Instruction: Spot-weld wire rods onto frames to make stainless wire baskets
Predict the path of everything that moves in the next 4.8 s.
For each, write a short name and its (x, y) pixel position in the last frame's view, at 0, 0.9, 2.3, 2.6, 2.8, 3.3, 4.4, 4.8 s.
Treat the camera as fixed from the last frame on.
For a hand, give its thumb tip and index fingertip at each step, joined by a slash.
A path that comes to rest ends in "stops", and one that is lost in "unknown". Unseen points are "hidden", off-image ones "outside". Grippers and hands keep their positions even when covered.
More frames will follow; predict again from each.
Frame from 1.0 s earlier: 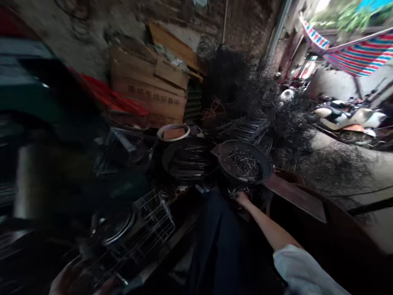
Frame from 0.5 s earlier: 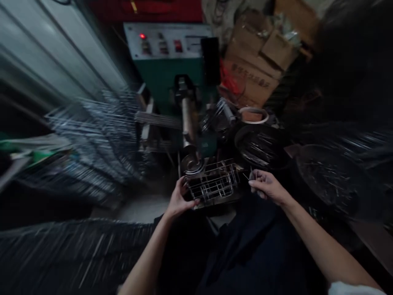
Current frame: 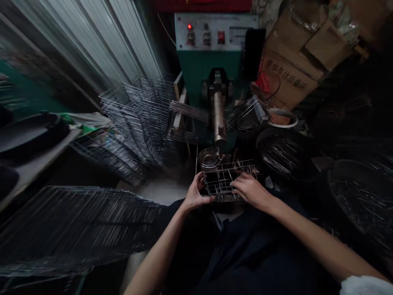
welded wire basket: (226, 181) (223, 172) (218, 159) (219, 159) (220, 160) (224, 192) (229, 178) (228, 176)
bunch of short wire rods: (235, 182) (229, 176) (228, 156) (243, 161) (246, 162) (230, 190) (228, 184) hidden
left hand: (214, 197)/(204, 172) (210, 190)/(199, 166) (205, 168)/(198, 150) (208, 179)/(199, 156) (208, 180)/(201, 160) (219, 198)/(214, 171) (219, 188)/(213, 165) (219, 188)/(212, 167)
right hand: (233, 190)/(231, 188) (234, 180)/(223, 177) (227, 157)/(227, 159) (239, 161)/(239, 162) (241, 168)/(247, 167) (236, 188)/(232, 189) (233, 188)/(225, 182) (232, 188)/(223, 183)

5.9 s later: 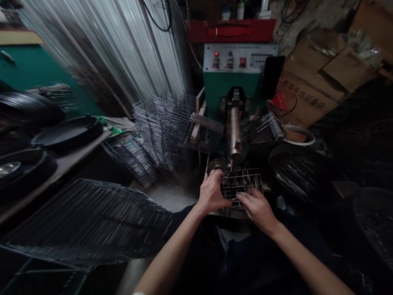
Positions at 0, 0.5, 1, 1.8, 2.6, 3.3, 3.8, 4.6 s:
welded wire basket: (239, 188) (237, 184) (234, 175) (232, 172) (240, 199) (240, 185) (235, 181) (229, 174)
left hand: (230, 200)/(224, 176) (230, 191)/(222, 169) (229, 179)/(220, 159) (219, 193)/(210, 169) (231, 211)/(228, 173) (231, 196)/(227, 161) (230, 188)/(225, 154) (227, 174)/(223, 144)
right hand: (243, 201)/(235, 196) (241, 192)/(233, 189) (238, 177)/(239, 178) (264, 184)/(267, 182) (244, 209)/(235, 203) (244, 195)/(234, 188) (239, 183)/(238, 181) (239, 171)/(239, 171)

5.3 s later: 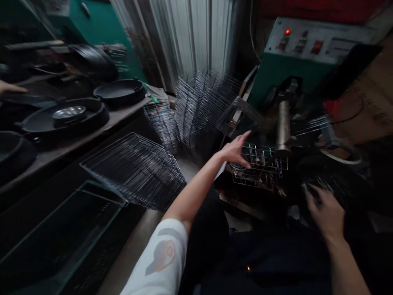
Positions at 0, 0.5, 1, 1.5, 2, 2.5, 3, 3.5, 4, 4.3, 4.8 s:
welded wire basket: (258, 167) (258, 166) (268, 193) (271, 192) (271, 191) (270, 187) (269, 180) (265, 175) (262, 168) stops
left hand: (249, 171)/(249, 134) (241, 180)/(237, 157) (248, 200)/(252, 171) (260, 199)/(266, 170) (259, 197)/(265, 168) (258, 194)/(264, 167) (259, 187)/(264, 161) (263, 179)/(263, 153) (262, 167)/(261, 143) (260, 158)/(259, 138) (255, 145)/(254, 143)
right hand: (308, 198)/(309, 191) (336, 277)/(337, 273) unknown

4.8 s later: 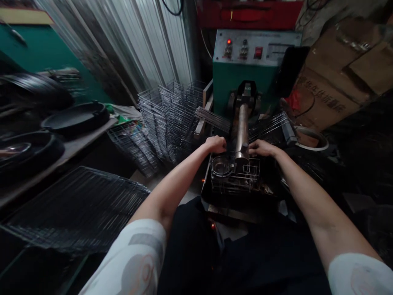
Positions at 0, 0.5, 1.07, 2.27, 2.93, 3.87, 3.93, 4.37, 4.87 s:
welded wire basket: (235, 173) (240, 170) (243, 169) hidden hidden hidden hidden hidden hidden
wire grid basket frame: hidden hidden hidden (241, 279) (250, 255) (247, 268) (247, 268) (253, 269) (249, 271)
left hand: (224, 152)/(225, 150) (221, 154)/(220, 149) (231, 171)/(228, 178) (88, 200)/(80, 193) (198, 120)/(200, 120) (197, 204)/(200, 193) (204, 213)/(206, 202) (217, 241)/(222, 230) (213, 251)/(214, 230)
right hand: (246, 153)/(248, 156) (256, 151)/(260, 155) (259, 157)/(261, 160) (266, 220)/(268, 218) (266, 217)/(267, 219) (330, 165)/(323, 161) (367, 189)/(350, 177) (296, 271)/(293, 246) (290, 275)/(285, 248)

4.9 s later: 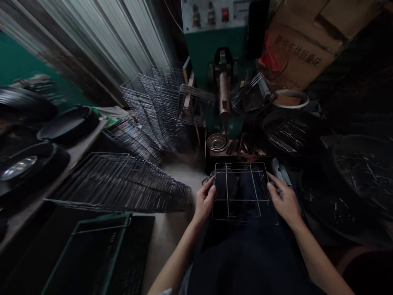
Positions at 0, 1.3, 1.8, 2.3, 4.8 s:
left hand: (215, 186)/(214, 177) (219, 190)/(218, 167) (205, 179)/(195, 162) (182, 156)/(184, 141) (219, 184)/(210, 166)
right hand: (268, 185)/(266, 173) (267, 187)/(263, 170) (272, 191)/(267, 177) (269, 169)/(276, 143) (362, 119)/(359, 122)

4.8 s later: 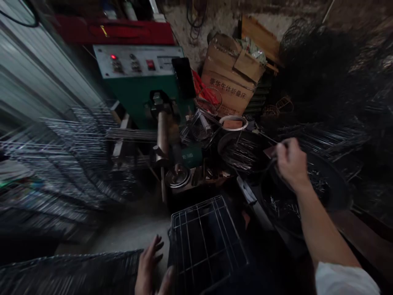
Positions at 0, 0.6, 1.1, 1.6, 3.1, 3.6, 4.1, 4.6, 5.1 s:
wire grid basket frame: (208, 244) (212, 243) (213, 239) (215, 240) (203, 244) (201, 263) (204, 244) (206, 228) (205, 228)
rectangular wire frame: hidden (223, 265) (212, 247) (214, 247) (209, 258) (216, 276) (216, 250) (216, 229) (213, 230)
left hand: (168, 260)/(154, 235) (170, 255)/(167, 229) (176, 247)/(178, 235) (178, 252)/(174, 236) (168, 275)/(167, 233) (206, 241)/(213, 208) unknown
right hand: (277, 146)/(276, 147) (250, 234)/(247, 211) (234, 225)/(229, 215) (235, 228)/(230, 217) (248, 278)/(236, 227) (259, 284)/(246, 242) (298, 184)/(298, 181) (299, 181)/(301, 186) (295, 190)/(301, 194)

